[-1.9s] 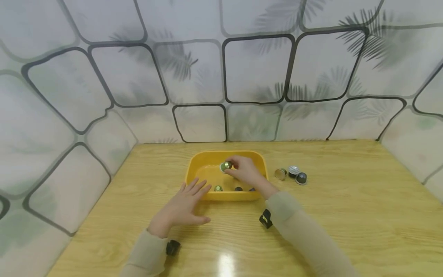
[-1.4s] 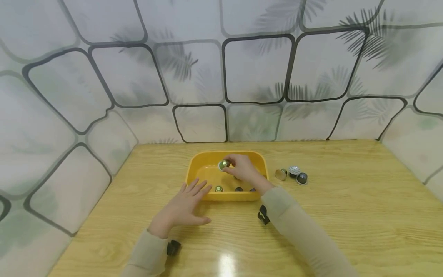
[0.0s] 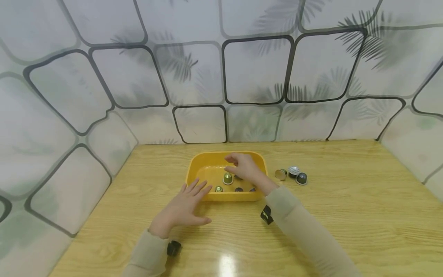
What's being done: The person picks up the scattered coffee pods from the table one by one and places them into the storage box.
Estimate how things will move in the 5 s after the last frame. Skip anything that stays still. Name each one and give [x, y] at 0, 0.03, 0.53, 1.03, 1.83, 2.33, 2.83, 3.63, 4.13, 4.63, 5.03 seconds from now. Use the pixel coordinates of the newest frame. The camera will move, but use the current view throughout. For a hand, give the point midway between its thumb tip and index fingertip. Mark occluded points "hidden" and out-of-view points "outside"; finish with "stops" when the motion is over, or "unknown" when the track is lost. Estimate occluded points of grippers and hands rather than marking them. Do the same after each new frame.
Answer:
right hand: [225, 163] [225, 163] [231, 163] [242, 163] [269, 164] [280, 165] [288, 164] [297, 166] [297, 168] [297, 173] [297, 177]

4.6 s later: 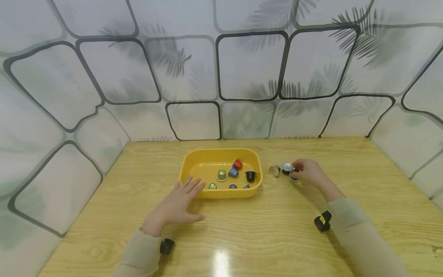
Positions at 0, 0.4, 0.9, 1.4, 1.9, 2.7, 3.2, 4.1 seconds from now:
dark gray coffee pod: [294, 175] [294, 174] [293, 176] [293, 176] [291, 170] [283, 161] [268, 159] [226, 163]
right hand: [290, 170] [290, 173] [291, 175] [290, 174] [289, 168] [282, 160] [267, 158] [226, 163]

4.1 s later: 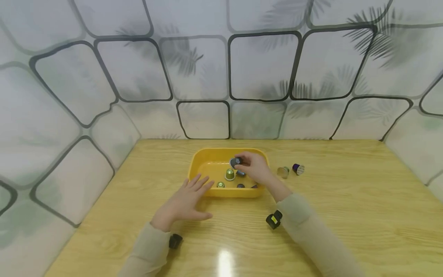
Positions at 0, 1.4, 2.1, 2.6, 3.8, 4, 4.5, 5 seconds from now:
dark gray coffee pod: [235, 162] [211, 176] stops
right hand: [235, 162] [222, 162] [237, 163] [253, 162] [276, 161] [278, 161] [279, 162] [280, 166]

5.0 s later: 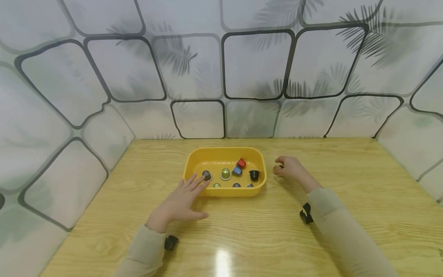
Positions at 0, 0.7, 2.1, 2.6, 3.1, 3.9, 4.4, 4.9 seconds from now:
gold coffee pod: [278, 171] [278, 170] [281, 162] [276, 162] [257, 162] [248, 162] [247, 181] [247, 181]
right hand: [275, 165] [277, 169] [277, 159] [272, 160] [253, 160] [245, 160] [243, 163] [251, 161]

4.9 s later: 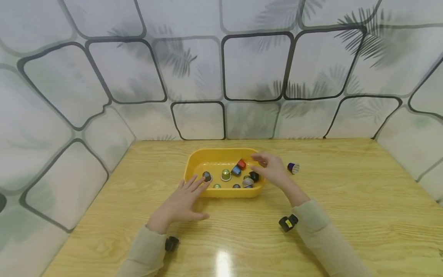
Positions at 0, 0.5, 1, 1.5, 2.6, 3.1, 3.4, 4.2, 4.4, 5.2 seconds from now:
purple coffee pod with foil lid: [293, 168] [293, 168] [293, 168] [293, 168] [293, 168] [291, 167] [291, 166] [289, 169] [289, 169] [285, 164]
right hand: [251, 162] [266, 159] [279, 157] [283, 156] [291, 160] [292, 161] [291, 164] [289, 169] [289, 170] [284, 164]

